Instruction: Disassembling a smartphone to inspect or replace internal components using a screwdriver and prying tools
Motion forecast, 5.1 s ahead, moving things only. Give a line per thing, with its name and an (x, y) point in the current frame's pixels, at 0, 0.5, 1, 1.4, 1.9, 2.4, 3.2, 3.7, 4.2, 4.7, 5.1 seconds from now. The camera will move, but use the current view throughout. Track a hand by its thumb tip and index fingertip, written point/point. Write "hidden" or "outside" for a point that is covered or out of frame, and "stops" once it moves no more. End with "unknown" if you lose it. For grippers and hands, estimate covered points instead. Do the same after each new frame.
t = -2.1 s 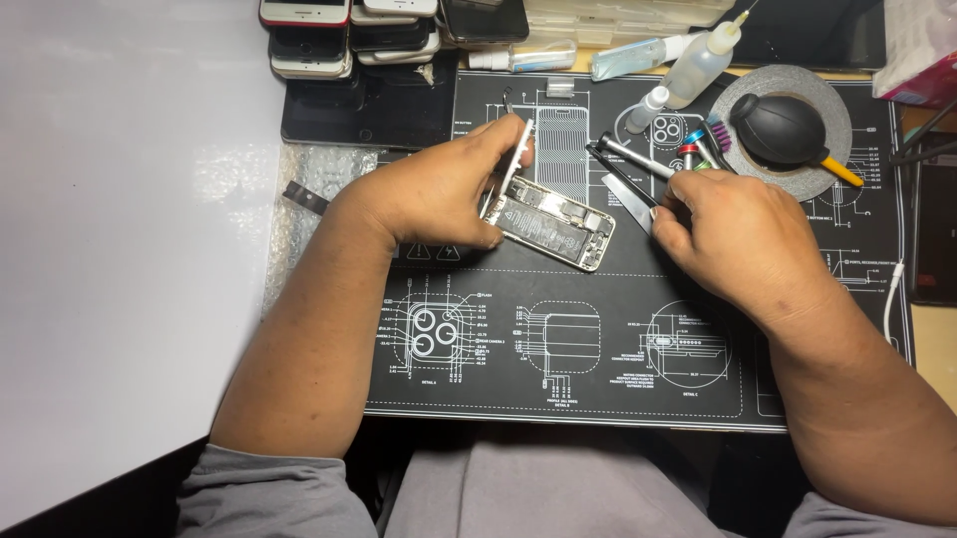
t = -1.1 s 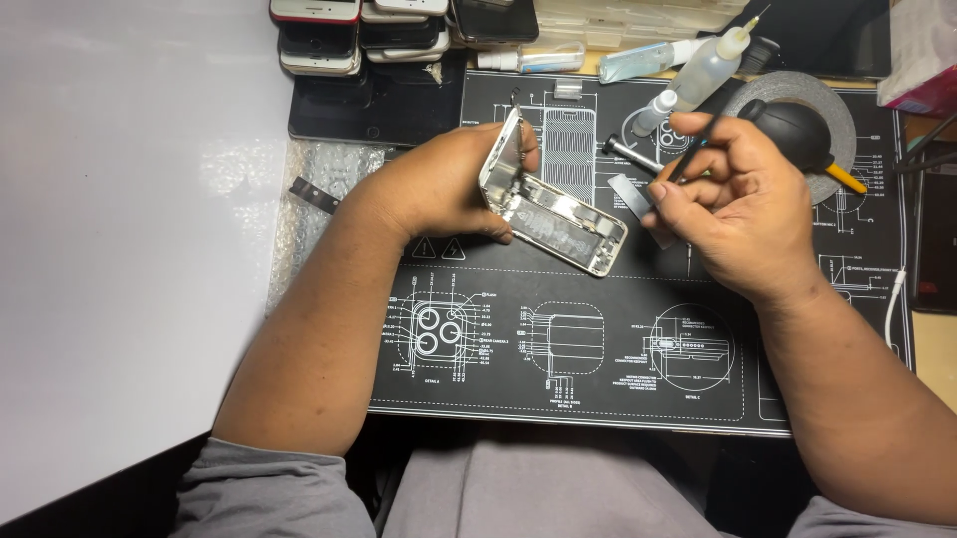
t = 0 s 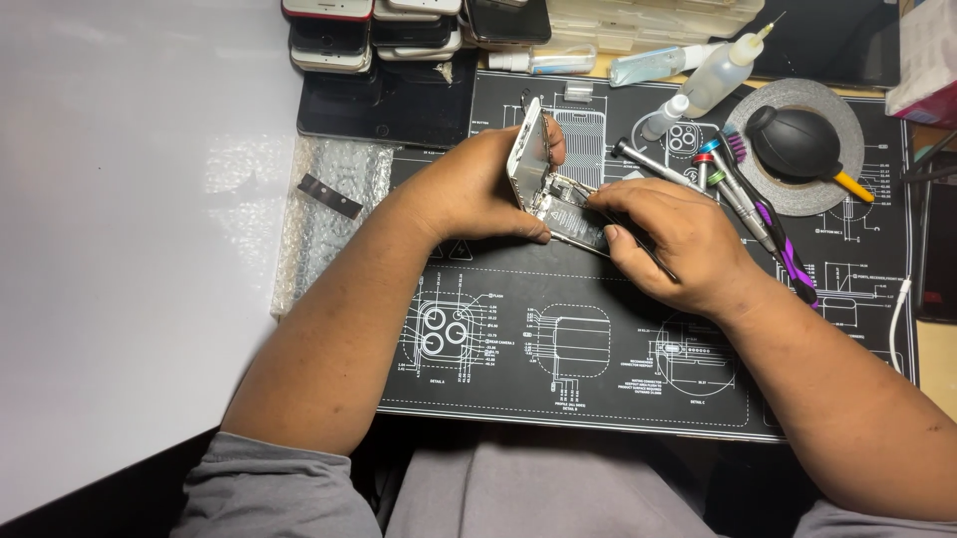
thin black prying tool: (631, 235) (624, 239) (621, 247) (592, 222) (610, 241) (615, 238) (610, 233) (629, 239) (622, 237) (621, 241) (605, 237)
right hand: (605, 225)/(592, 205) (602, 231)/(589, 209) (601, 231)/(586, 213) (596, 235)/(581, 218) (601, 233)/(585, 219) (605, 230)/(586, 219) (606, 227)/(583, 215) (614, 230)/(596, 208) (603, 235)/(593, 217) (601, 237)/(589, 221) (600, 238)/(585, 226)

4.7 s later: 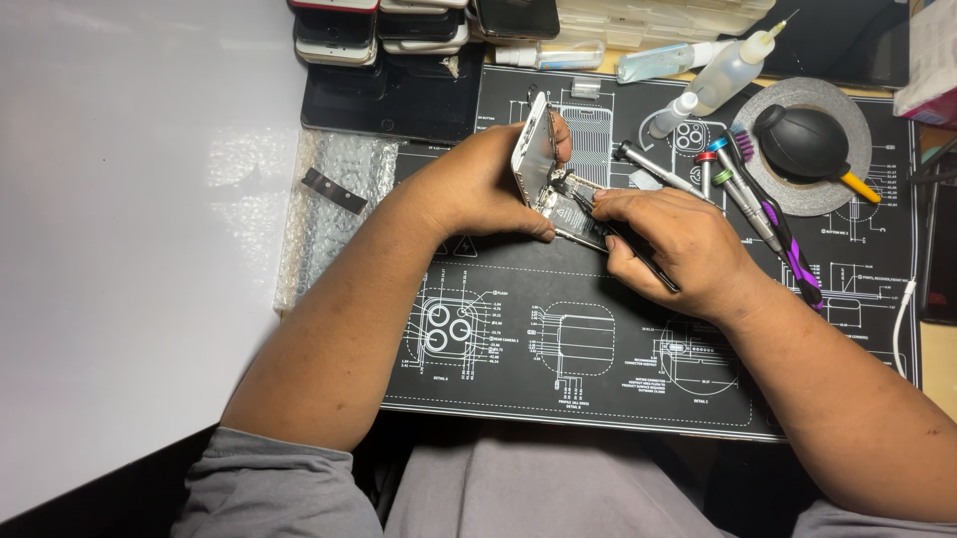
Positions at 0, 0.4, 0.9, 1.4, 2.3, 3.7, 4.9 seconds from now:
white phone screen assembly: (532, 148) (533, 148) (531, 148) (532, 147) (525, 146) (487, 105) (507, 121)
open phone body with battery: (580, 218) (576, 218) (571, 215) (577, 218) (586, 221) (595, 185) (607, 118)
thin black prying tool: (628, 239) (612, 234) (595, 218) (622, 242) (636, 230) (618, 143) (651, 98)
left hand: (555, 244)/(562, 157) (558, 243)/(566, 156) (556, 245)/(566, 155) (554, 246)/(563, 159) (559, 245)/(560, 156) (538, 106)/(526, 98) (550, 121)/(522, 75)
right hand: (608, 234)/(596, 218) (607, 235)/(592, 223) (605, 247)/(590, 228) (611, 244)/(592, 215) (620, 231)/(613, 210) (606, 223)/(621, 169) (616, 144)/(641, 112)

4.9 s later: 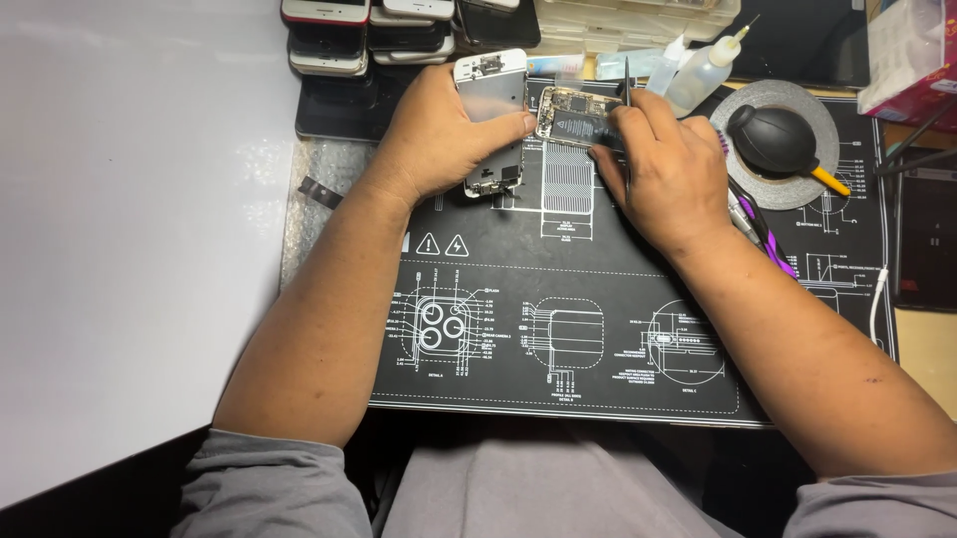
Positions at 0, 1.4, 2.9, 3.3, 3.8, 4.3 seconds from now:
white phone screen assembly: (492, 123) (563, 213) stops
thin black prying tool: (627, 97) (688, 191) (657, 175) (670, 191) (686, 211) (686, 211)
silver screwdriver with black cap: (637, 166) (637, 166) (637, 166) (650, 103) (833, 62) (767, 98)
left hand: (533, 121)/(505, 79) (557, 228)/(579, 191) (571, 248)/(569, 182) stops
right hand: (597, 143)/(620, 112) (680, 185)/(687, 160) (681, 193)/(702, 191) (659, 134)/(665, 120) (810, 109)/(825, 63) (756, 138)/(764, 128)

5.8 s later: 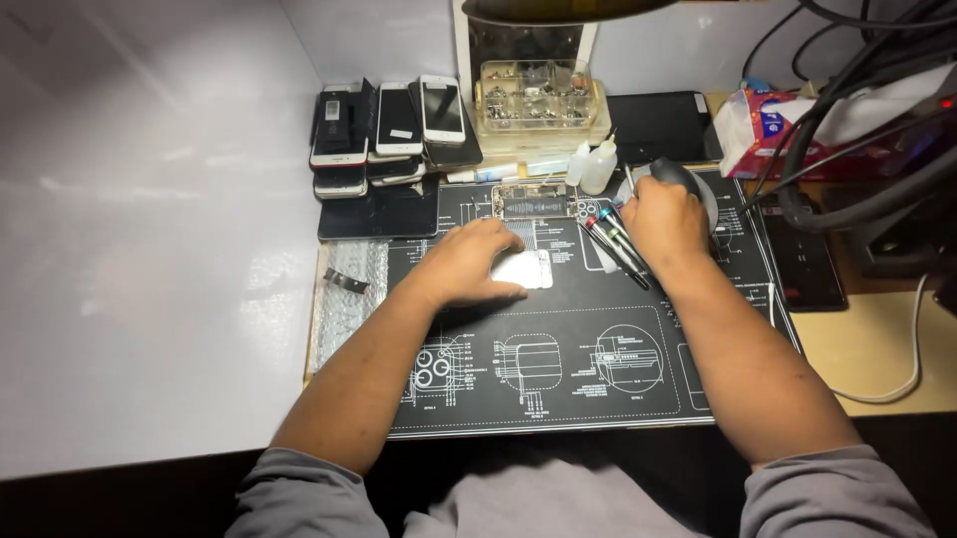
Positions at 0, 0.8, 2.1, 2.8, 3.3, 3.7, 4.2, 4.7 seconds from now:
silver screwdriver with black cap: (631, 182) (623, 194) hidden hidden hidden hidden (611, 212) (611, 212)
silver screwdriver with red cap: (613, 245) (613, 245) (608, 195) (575, 228) (573, 227) (572, 227) (548, 227) (551, 230)
left hand: (524, 296)/(517, 250) (522, 292)/(516, 248) (513, 270)/(511, 255) (516, 275)/(530, 269) stops
right hand: (639, 202)/(639, 202) (628, 227)/(631, 220) (625, 183)/(623, 175) (572, 238)/(592, 184) (567, 238)/(584, 188) (568, 236)/(585, 187) (542, 242)/(539, 215) (552, 234)/(550, 190)

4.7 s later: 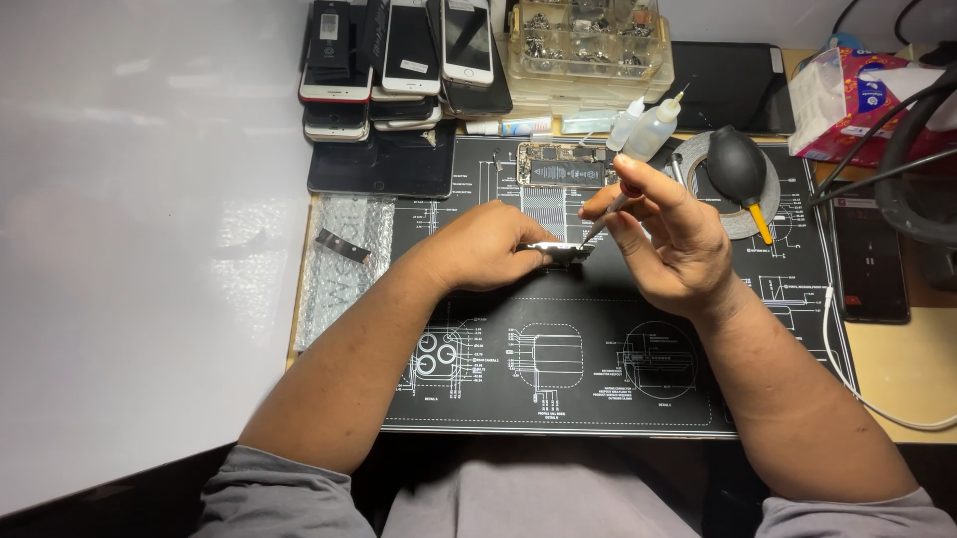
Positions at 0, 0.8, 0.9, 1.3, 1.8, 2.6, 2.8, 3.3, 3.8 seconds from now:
white phone screen assembly: (546, 250) (550, 248) (549, 249) (548, 247) (549, 248) (470, 269) (459, 270) (462, 267) (552, 235)
silver screwdriver with red cap: (609, 215) (614, 209) (616, 208) (614, 209) (617, 207) (589, 155) (530, 143) (504, 113) (648, 150)
left hand: (545, 258)/(560, 253) (544, 257)/(559, 252) (545, 259)/(559, 254) (543, 257)/(555, 254) (544, 256)/(554, 255) (480, 281)/(475, 271) (467, 274)/(457, 270) (466, 273)/(461, 267) (546, 247)/(558, 240)
right hand: (607, 220)/(616, 162) (602, 222)/(625, 154) (608, 223)/(633, 152) (597, 234)/(628, 157) (602, 235)/(641, 149) (566, 196)/(551, 191) (513, 193)/(501, 168) (492, 180)/(476, 124) (623, 180)/(713, 106)

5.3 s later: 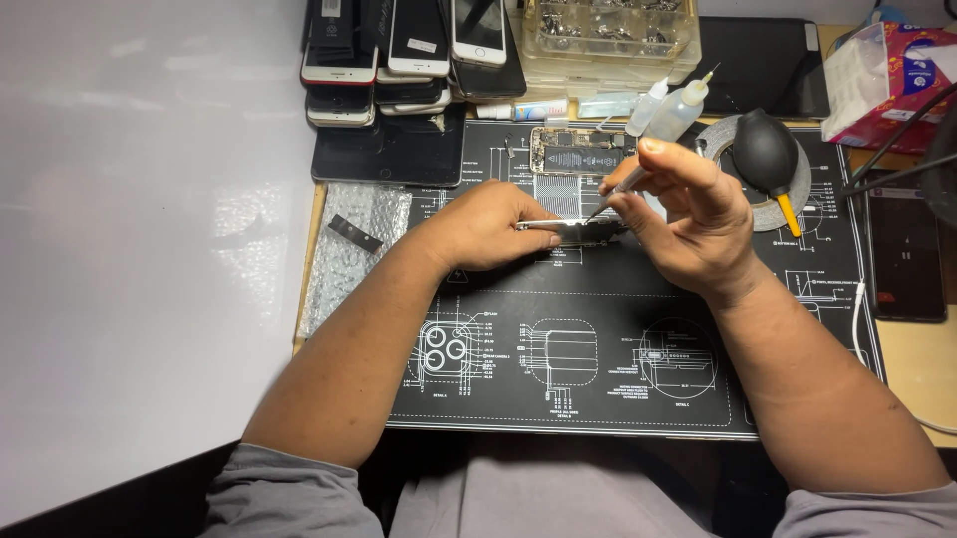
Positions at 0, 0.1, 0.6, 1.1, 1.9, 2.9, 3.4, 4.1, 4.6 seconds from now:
white phone screen assembly: (568, 227) (568, 228) (569, 228) (568, 227) (534, 297) (545, 233) (538, 184) (513, 174) (514, 171)
silver screwdriver with red cap: (621, 187) (618, 190) (621, 188) (622, 186) (612, 131) (617, 86) (674, 142) (652, 155) (603, 227)
left hand: (553, 240)/(565, 232) (554, 240)/(565, 233) (552, 241)/(563, 234) (551, 241)/(565, 233) (515, 305)/(523, 298) (519, 248)/(541, 232) (560, 161)/(556, 151) (538, 143)/(535, 123) (538, 136)/(535, 122)
right hand: (617, 203)/(642, 143) (622, 203)/(644, 140) (621, 207)/(648, 136) (607, 217)/(654, 130) (579, 179)/(568, 172) (608, 139)/(587, 113) (644, 166)/(784, 79) (655, 189)/(674, 178) (599, 233)/(584, 222)

